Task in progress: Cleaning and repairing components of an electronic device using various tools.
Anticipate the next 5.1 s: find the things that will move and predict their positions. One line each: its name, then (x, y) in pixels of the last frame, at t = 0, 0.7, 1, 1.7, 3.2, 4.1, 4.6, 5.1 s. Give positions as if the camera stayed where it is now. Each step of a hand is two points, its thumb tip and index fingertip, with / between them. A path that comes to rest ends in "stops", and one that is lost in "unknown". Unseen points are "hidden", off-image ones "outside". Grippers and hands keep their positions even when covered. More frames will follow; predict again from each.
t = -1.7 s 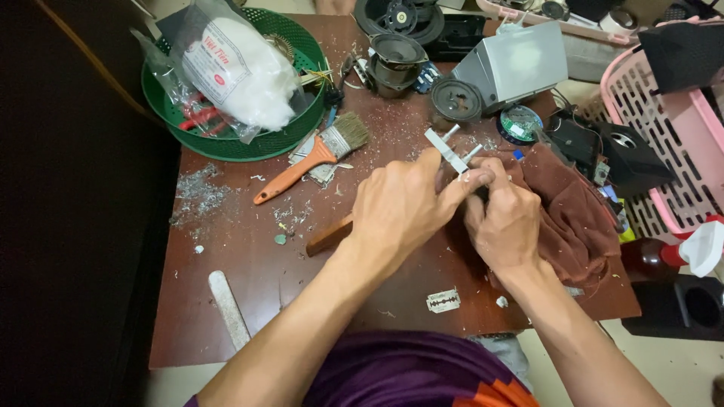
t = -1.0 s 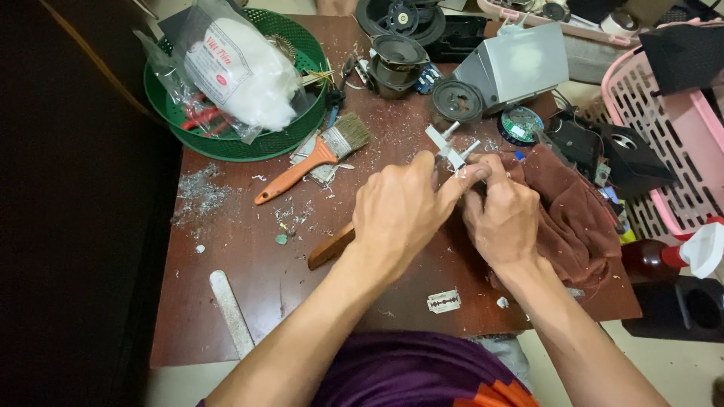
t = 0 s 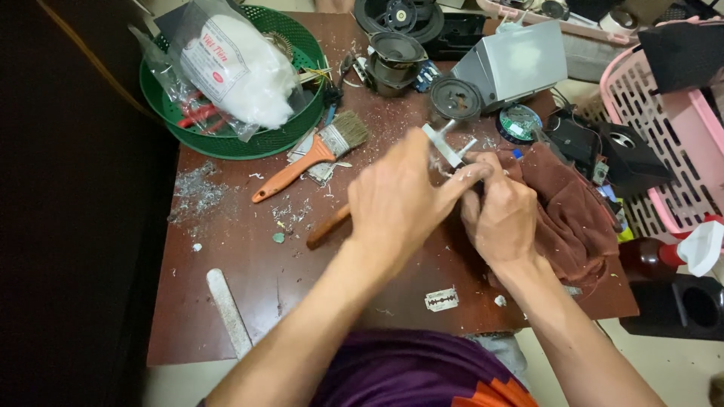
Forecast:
gray plastic speaker faceplate: (447, 151) (450, 155) (451, 150) (453, 155) (444, 154) (430, 193) (418, 176) (429, 189)
wooden-handled knife: (343, 215) (341, 213) (340, 212) (351, 219) (323, 257) (292, 246) (313, 252) (313, 252)
left hand: (481, 169)/(421, 154) (483, 185)/(406, 147) (486, 175)/(424, 151) (492, 177)/(445, 154) (477, 172)/(425, 165) (398, 159)/(377, 164) (455, 202)/(442, 156) (310, 171)/(304, 154)
right hand: (467, 180)/(474, 156) (477, 182)/(475, 161) (474, 178)/(477, 161) (474, 182)/(479, 160) (467, 188)/(470, 160) (454, 185)/(451, 193) (450, 166)/(444, 167) (438, 234)/(480, 156)

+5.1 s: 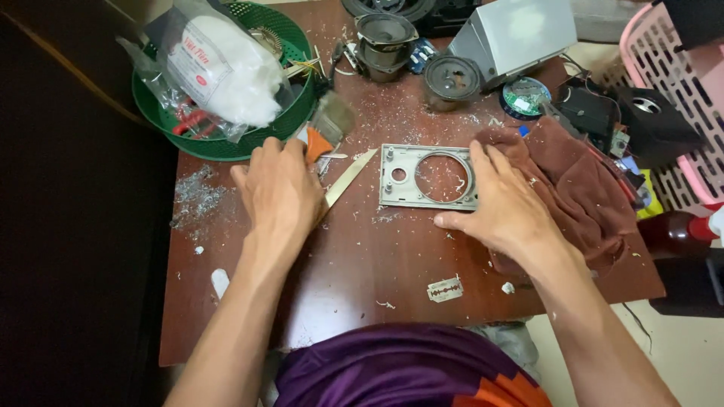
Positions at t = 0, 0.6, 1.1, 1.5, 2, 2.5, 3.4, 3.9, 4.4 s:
gray plastic speaker faceplate: (429, 177) (441, 145) (456, 138) (524, 98) (474, 131) (410, 145) (416, 186) (385, 142) (355, 117)
orange-handled paintbrush: (316, 144) (364, 136) (369, 139) (363, 120) (343, 123) stops
brown cloth: (569, 192) (569, 192) (569, 192) (569, 192) (569, 192) (569, 192) (569, 192) (552, 202) (471, 197)
left hand: (304, 168)/(297, 152) (363, 149)/(356, 149) (368, 158)/(364, 149) (361, 154)/(352, 111) (431, 145)/(429, 165) (398, 138)/(393, 143) (409, 152)/(398, 115) (363, 143)/(358, 134) (333, 115)/(330, 107)
right hand: (440, 224)/(481, 139) (451, 192)/(490, 112) (458, 186)/(513, 108) (494, 149)/(596, 105) (452, 177)/(533, 132) (500, 162)/(479, 209) (442, 150)/(430, 158) (493, 141)/(519, 136) (462, 184)/(474, 169)

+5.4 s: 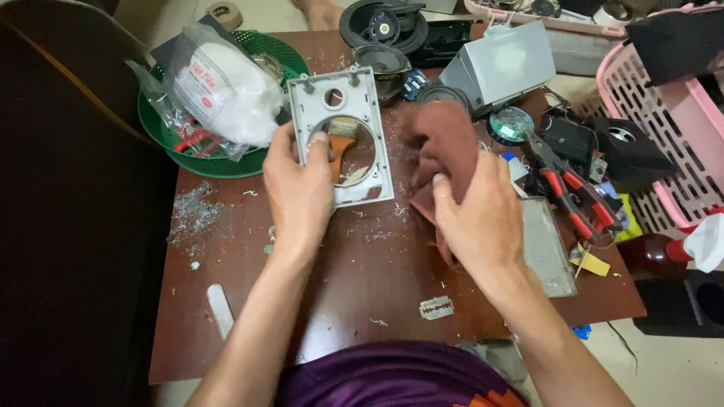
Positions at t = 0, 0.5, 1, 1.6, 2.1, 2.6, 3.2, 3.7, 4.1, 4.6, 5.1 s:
gray plastic speaker faceplate: (340, 138) (368, 160) (449, 187) (454, 178) (401, 179) (392, 207) (376, 211) (377, 205) (384, 200) (389, 190) (392, 196)
wooden-handled knife: (353, 177) (353, 177) (353, 177) (353, 177) (353, 177) (336, 198) (337, 240) (336, 220) (349, 233) (380, 223) (357, 224)
brown cloth: (443, 164) (406, 233) (390, 213) (425, 248) (455, 286) (455, 268) stops
left hand: (319, 135)/(310, 122) (351, 150)/(353, 148) (355, 192)/(372, 186) (410, 200)/(407, 184) (433, 251)/(413, 269) (340, 222)/(323, 197) (341, 212)/(350, 204) (380, 210)/(358, 186) (364, 202)/(356, 190) (373, 198)/(368, 186) (370, 194)/(370, 190)
right hand: (439, 176)/(463, 159) (441, 146)/(420, 134) (471, 164)/(465, 176) (487, 146)/(474, 156) (431, 161)/(418, 154) (414, 183)/(435, 187) (372, 203)/(362, 172) (375, 192)/(364, 169) (369, 211)/(391, 159) (375, 196)/(390, 162) (376, 204)/(395, 164)

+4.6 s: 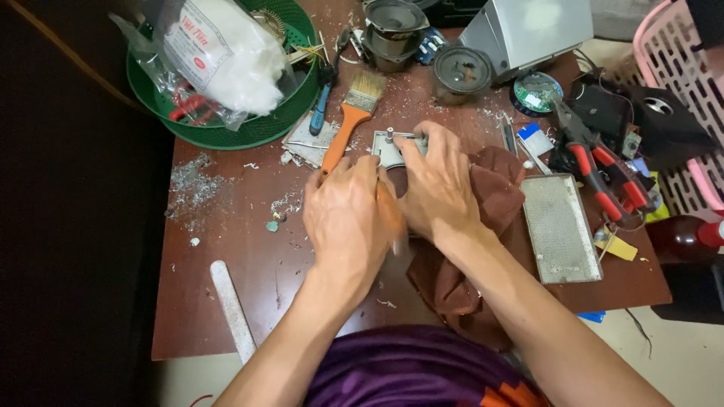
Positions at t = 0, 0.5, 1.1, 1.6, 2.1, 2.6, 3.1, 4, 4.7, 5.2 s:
gray plastic speaker faceplate: (398, 170) (402, 176) (401, 173) (419, 181) (406, 185) (406, 185) (406, 185) (406, 185) (407, 189) (408, 169)
wooden-handled knife: (388, 206) (364, 206) (378, 193) (341, 206) (290, 180) (312, 182) (293, 191) hidden (295, 186) (295, 186)
brown cloth: (464, 251) (464, 251) (464, 251) (464, 251) (464, 251) (464, 251) (464, 251) (464, 251) (470, 256) (582, 223)
plastic bag of cotton wool: (222, 54) (222, 54) (222, 54) (222, 54) (222, 54) (222, 54) (214, 55) (211, 70) stops
left hand: (380, 177)/(375, 164) (378, 174)/(377, 169) (381, 167)/(378, 153) (377, 172)/(376, 167) (322, 153)/(332, 156) (304, 141)/(320, 170) (256, 125)/(272, 132) (294, 98)/(316, 137) (371, 204)/(361, 199) (366, 189)/(358, 195)
right hand: (382, 175)/(400, 136) (384, 183)/(405, 139) (391, 177)/(404, 139) (388, 179)/(421, 130) (528, 166)/(526, 156) (450, 123)/(448, 120) (255, 103)/(268, 99) (311, 146)/(318, 143) (475, 178)/(481, 167) (650, 123)/(603, 120)

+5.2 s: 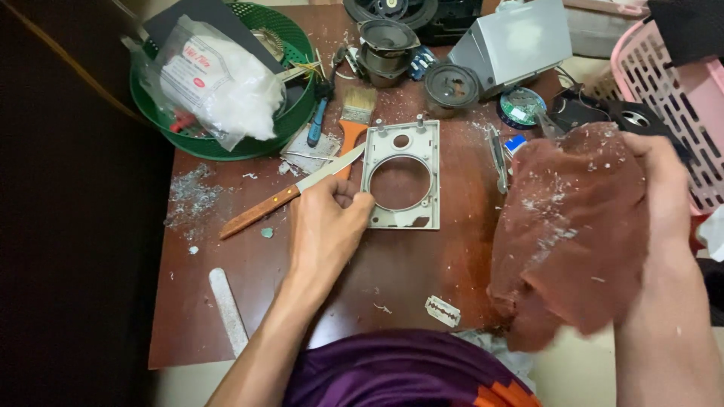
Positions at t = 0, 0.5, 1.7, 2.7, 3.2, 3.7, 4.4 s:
gray plastic speaker faceplate: (402, 176) (408, 179) (403, 183) (403, 170) (403, 170) (414, 194) (408, 188)
brown cloth: (568, 228) (511, 218) (474, 213) (491, 188) stops
left hand: (363, 196)/(355, 202) (368, 197)/(362, 201) (375, 199)/(364, 198) (398, 171)/(371, 137) (399, 202)/(395, 189) (369, 195)/(358, 200) (307, 190)/(301, 169)
right hand: (628, 134)/(586, 131) (545, 123)/(542, 104) (502, 156)/(494, 144) (407, 180)/(401, 160) (410, 184)/(410, 174) (415, 206)/(425, 189) (372, 216)/(429, 165)

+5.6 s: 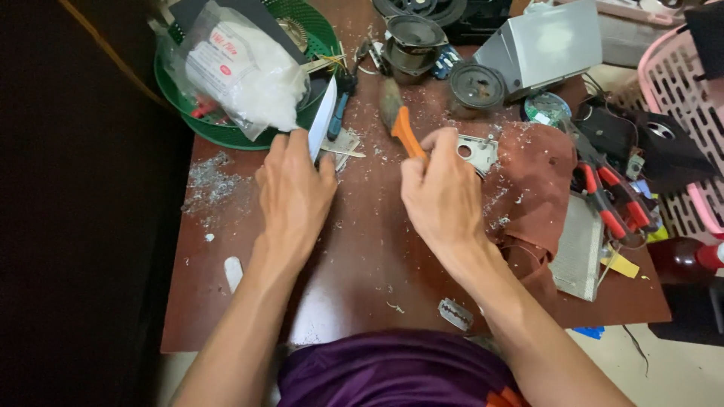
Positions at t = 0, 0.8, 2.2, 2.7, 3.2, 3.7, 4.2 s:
wooden-handled knife: (317, 130) (318, 124) (385, 86) (385, 90) hidden hidden hidden
orange-handled paintbrush: (405, 130) (420, 143) (474, 125) (491, 117) (470, 96) (403, 127) (378, 128)
blue-handled screwdriver: (337, 116) (370, 114) (389, 159) (390, 158) (410, 195) (375, 221) (377, 227)
small square metal mesh plate: (340, 148) (346, 147) (398, 136) (399, 131) (400, 160) (353, 188) (354, 193)
left hand: (328, 156)/(308, 149) (340, 138)/(321, 150) (392, 112)/(367, 100) (387, 120)/(376, 91) (391, 142)/(370, 138) (345, 164)/(326, 163) (347, 170)/(330, 171)
right hand: (417, 159)/(429, 150) (424, 162)/(428, 148) (458, 141)/(468, 131) (473, 133)/(481, 124) (455, 109)/(466, 90) (407, 141)/(404, 116) (377, 150)/(366, 120)

